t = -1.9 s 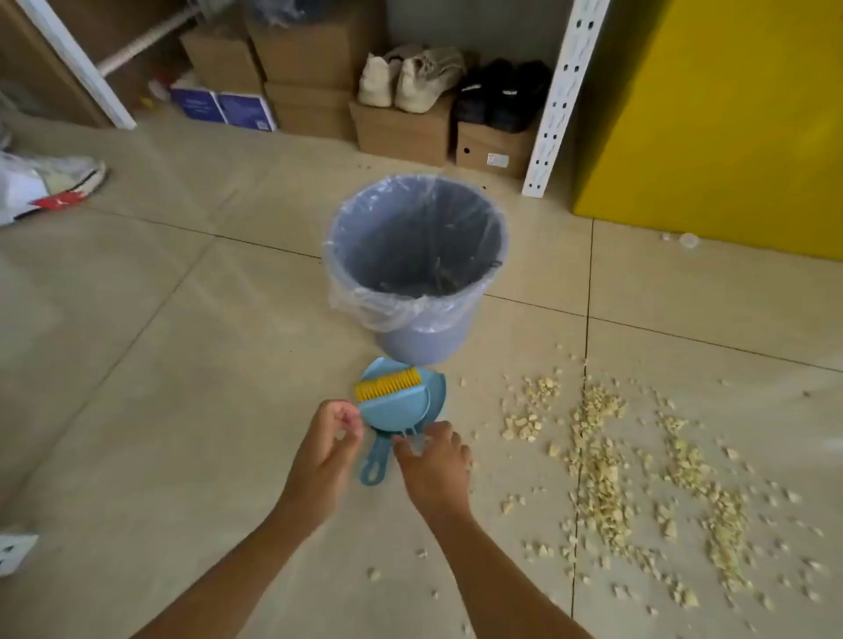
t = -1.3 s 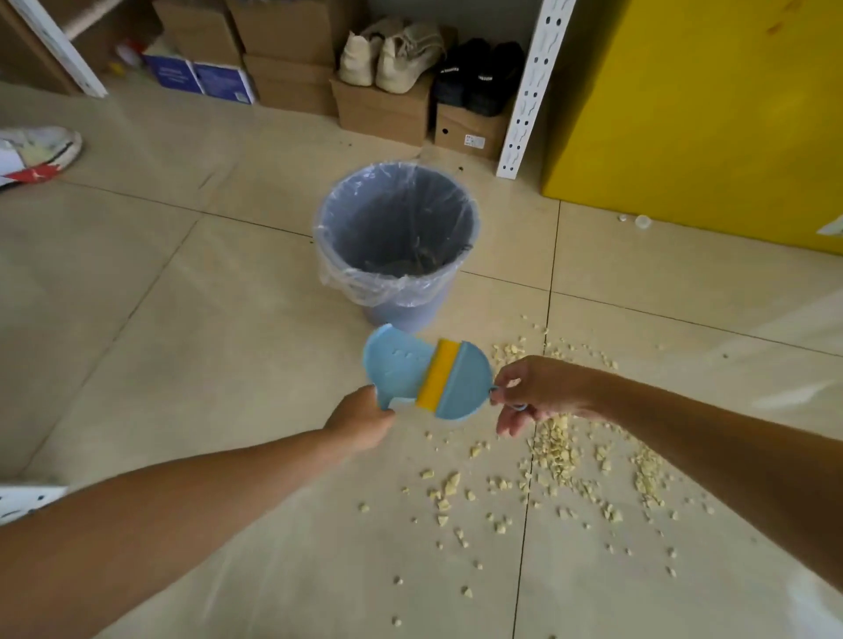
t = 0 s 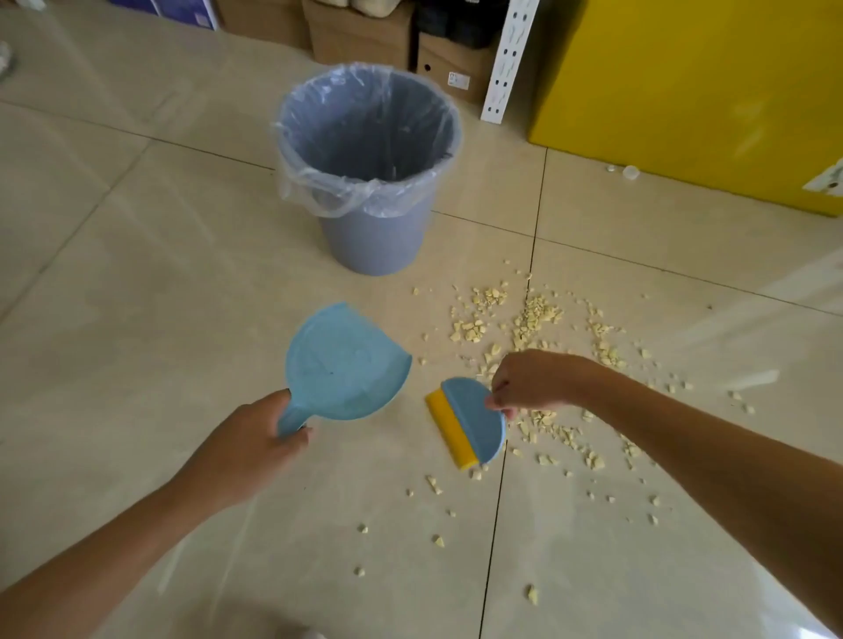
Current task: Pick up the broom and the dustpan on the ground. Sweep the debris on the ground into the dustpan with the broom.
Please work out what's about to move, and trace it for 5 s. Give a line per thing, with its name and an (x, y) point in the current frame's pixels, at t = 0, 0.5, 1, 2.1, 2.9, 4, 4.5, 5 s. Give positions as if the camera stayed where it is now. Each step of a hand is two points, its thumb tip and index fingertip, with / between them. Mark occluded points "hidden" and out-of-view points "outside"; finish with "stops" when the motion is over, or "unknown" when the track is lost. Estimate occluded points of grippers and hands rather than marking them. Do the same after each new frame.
blue dustpan: (345, 364) (367, 393) (422, 346) (438, 460) (426, 464) (360, 422) (371, 388) (375, 321)
blue hand broom with yellow bristles: (466, 422) (420, 520) (510, 444) (531, 545) (588, 615) (414, 387) (519, 343) (417, 276)
pile of pale yellow debris: (540, 343) (542, 376) (548, 361) (553, 376) (553, 376) (553, 376) (546, 395) (542, 391)
left hand: (308, 429)/(312, 419) (324, 455)/(333, 445) (386, 408)/(381, 408) (360, 499)/(354, 496) (361, 498)/(364, 486) (307, 489)/(326, 473) (326, 440)/(329, 432) (315, 359)/(319, 359)
right hand: (488, 399)/(510, 417) (435, 492)/(448, 478) (529, 427)/(549, 436) (537, 524)/(551, 521) (584, 591)/(585, 572) (428, 391)/(449, 403) (547, 339)/(557, 360) (438, 283)/(443, 303)

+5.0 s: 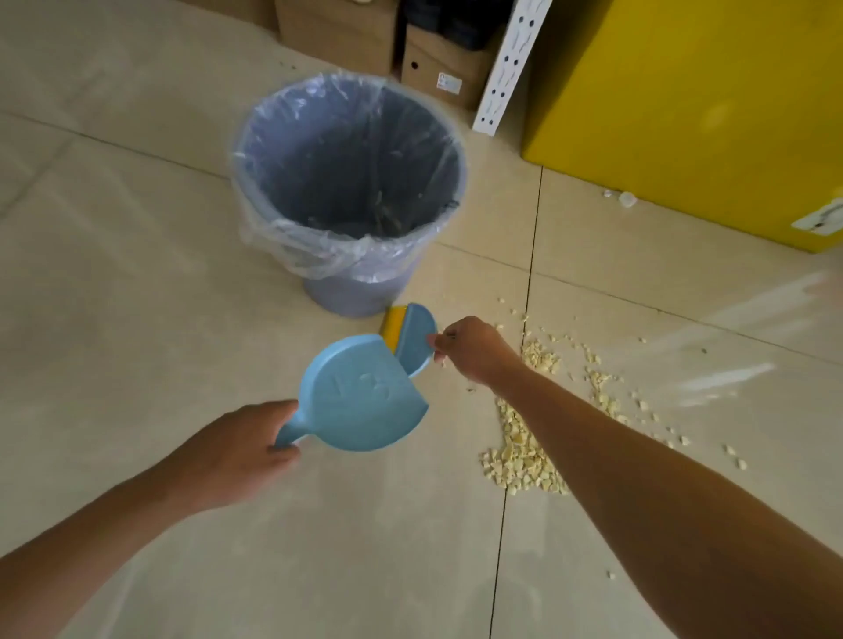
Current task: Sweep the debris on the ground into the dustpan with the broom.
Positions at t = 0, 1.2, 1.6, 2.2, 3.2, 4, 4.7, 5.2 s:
blue dustpan: (361, 394) (479, 454) (467, 441) (473, 432) (488, 451) (508, 451) (518, 448) (554, 422)
blue hand broom with yellow bristles: (410, 336) (509, 296) (560, 366) (518, 328) (558, 333) (556, 315) (695, 329) (591, 373)
pile of pale yellow debris: (529, 441) (529, 441) (547, 435) (586, 442) (586, 442) (586, 442) (586, 442) (597, 457)
left hand: (287, 449)/(292, 444) (409, 473)/(408, 470) (390, 466)/(389, 459) (396, 469)/(404, 464) (409, 479)/(417, 479) (437, 468)/(432, 463) (449, 461)/(446, 458) (486, 457)/(489, 456)
right hand: (432, 338)/(437, 362) (532, 321)/(524, 302) (593, 368)/(578, 360) (545, 326)/(532, 326) (589, 338)/(570, 338) (585, 332)/(577, 331) (730, 338)/(716, 348) (618, 399)/(610, 398)

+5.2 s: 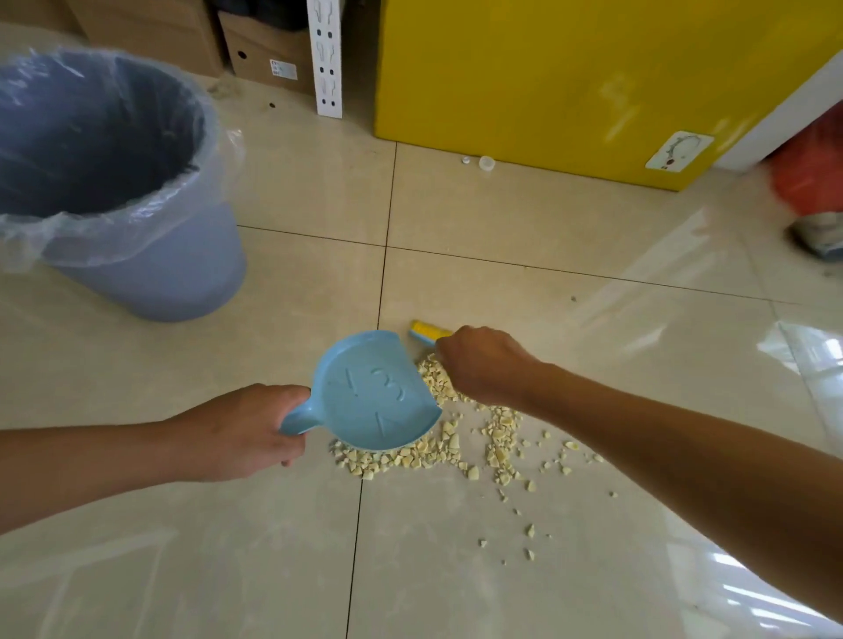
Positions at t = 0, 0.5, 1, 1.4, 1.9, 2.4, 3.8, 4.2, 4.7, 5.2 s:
blue dustpan: (374, 391) (381, 397) (388, 406) (379, 401) (396, 404) (352, 428) (248, 381) (263, 376) (269, 381) (282, 372)
blue hand broom with yellow bristles: (429, 335) (621, 294) (488, 348) (537, 340) (571, 386) (475, 385) (411, 407) (409, 393) (412, 402) (370, 465)
pile of pale yellow debris: (445, 422) (464, 403) (471, 405) (468, 412) (468, 412) (431, 412) (427, 442) (442, 425) (435, 420) (414, 394)
left hand: (294, 442)/(295, 440) (297, 449)/(302, 441) (303, 450)/(305, 448) (297, 446)/(299, 441) (314, 436)/(308, 424) (270, 465)/(267, 450) (144, 435)/(138, 428) (162, 427)/(157, 419) (168, 434)/(157, 426) (186, 421)/(177, 418)
right hand: (457, 356)/(455, 357) (645, 305)/(643, 315) (507, 377)/(507, 377) (565, 356)/(567, 361) (591, 413)/(590, 416) (497, 373)/(505, 394) (440, 381)/(447, 405) (443, 368)/(438, 385) (436, 374)/(446, 399) (394, 432)/(420, 457)

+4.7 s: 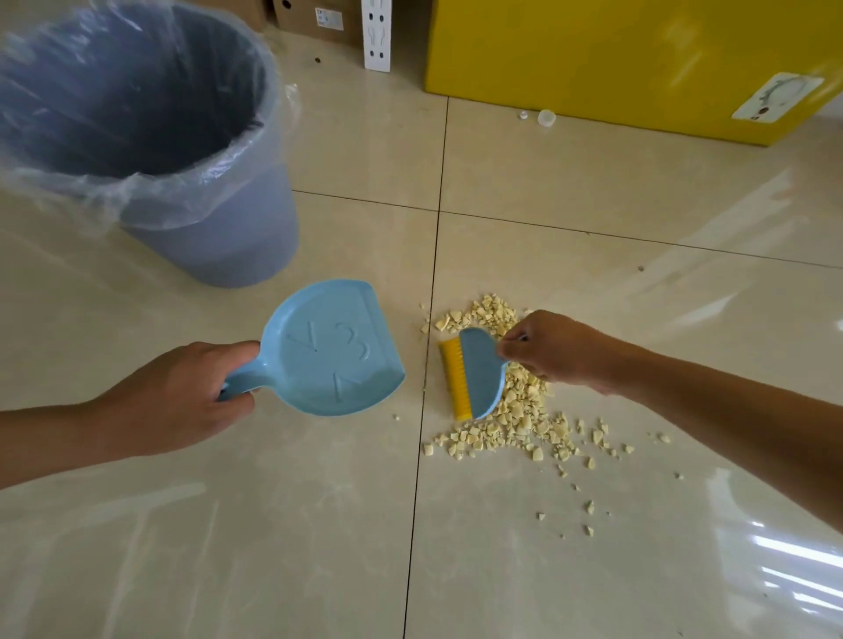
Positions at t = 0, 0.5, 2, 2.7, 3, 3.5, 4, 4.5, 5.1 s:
blue dustpan: (331, 348) (343, 340) (332, 344) (338, 344) (324, 354) (317, 375) (340, 364) (334, 370) (345, 376)
blue hand broom with yellow bristles: (473, 374) (432, 435) (417, 317) (430, 348) (495, 348) (445, 366) (447, 448) (473, 335) (500, 509)
pile of pale yellow debris: (516, 395) (520, 369) (520, 369) (520, 369) (529, 395) (540, 383) stops
left hand: (240, 396)/(230, 389) (255, 385)/(247, 382) (249, 386)/(239, 382) (256, 389)/(247, 377) (234, 403)/(227, 386) (227, 419)/(224, 408) (252, 402)/(243, 395) (247, 410)/(239, 400) (256, 411)/(246, 401)
right hand: (499, 346)/(509, 372) (456, 404)/(484, 430) (441, 317)/(447, 329) (453, 336)/(462, 351) (521, 333)/(532, 348) (478, 367)/(486, 384) (468, 425)/(479, 432) (497, 308)/(506, 311) (508, 489)/(513, 480)

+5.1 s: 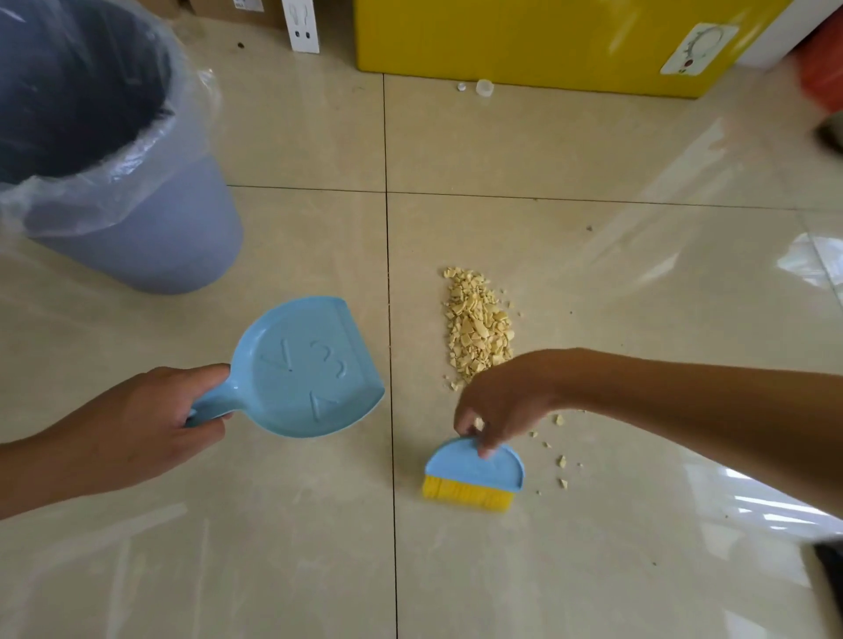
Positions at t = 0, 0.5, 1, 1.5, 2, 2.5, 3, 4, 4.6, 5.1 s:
blue dustpan: (306, 368) (349, 375) (335, 366) (339, 363) (308, 383) (310, 392) (363, 378) (425, 385) (385, 368) (399, 348)
blue hand broom with yellow bristles: (473, 474) (543, 443) (506, 409) (450, 373) (438, 370) (467, 329) (497, 383) (586, 387) (605, 323) (542, 250)
pile of pale yellow debris: (478, 329) (478, 329) (475, 334) (467, 301) (468, 301) (505, 339) (487, 317) stops
left hand: (214, 414)/(203, 405) (264, 415)/(254, 412) (250, 409)/(237, 398) (254, 403)/(242, 401) (214, 424)/(198, 421) (214, 435)/(200, 429) (282, 410)/(269, 407) (347, 410)/(339, 408) (303, 397)/(300, 392) (364, 388)/(329, 376)
right hand: (478, 454)/(483, 445) (539, 413)/(523, 398) (520, 387)/(523, 367) (465, 350)/(477, 342) (457, 351)/(476, 348) (488, 313)/(505, 320) (515, 360)/(517, 357) (611, 382)/(629, 403) (641, 317)/(653, 339) (581, 249)/(569, 247)

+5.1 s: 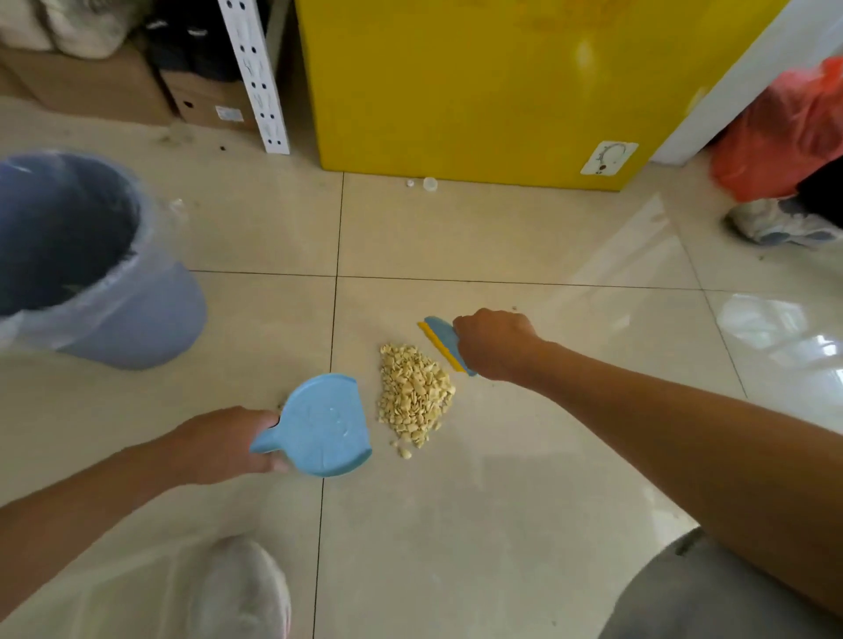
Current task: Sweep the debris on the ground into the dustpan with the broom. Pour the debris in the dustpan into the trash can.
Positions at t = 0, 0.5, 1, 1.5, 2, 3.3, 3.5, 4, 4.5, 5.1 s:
blue dustpan: (323, 426) (347, 437) (349, 420) (333, 418) (337, 413) outside (4, 282) outside outside outside
blue hand broom with yellow bristles: (445, 344) (418, 383) (381, 383) (368, 346) (333, 386) outside (7, 218) (28, 224) (27, 200) outside
pile of pale yellow debris: (414, 391) (400, 397) (341, 419) (332, 423) (333, 425) outside outside outside (13, 259) (13, 259)
left hand: (287, 463)/(259, 452) (317, 464)/(290, 453) (325, 455)/(295, 447) (317, 455)/(280, 460) (328, 448)/(293, 453) outside outside outside outside outside
right hand: (474, 345)/(469, 341) (440, 386)/(441, 387) (404, 372)/(405, 381) (391, 356)/(387, 349) (365, 404)/(355, 390) (22, 171)/(37, 190) (22, 196)/(46, 209) (33, 201)/(42, 191) (77, 180)/(76, 199) (11, 198)/(37, 209)

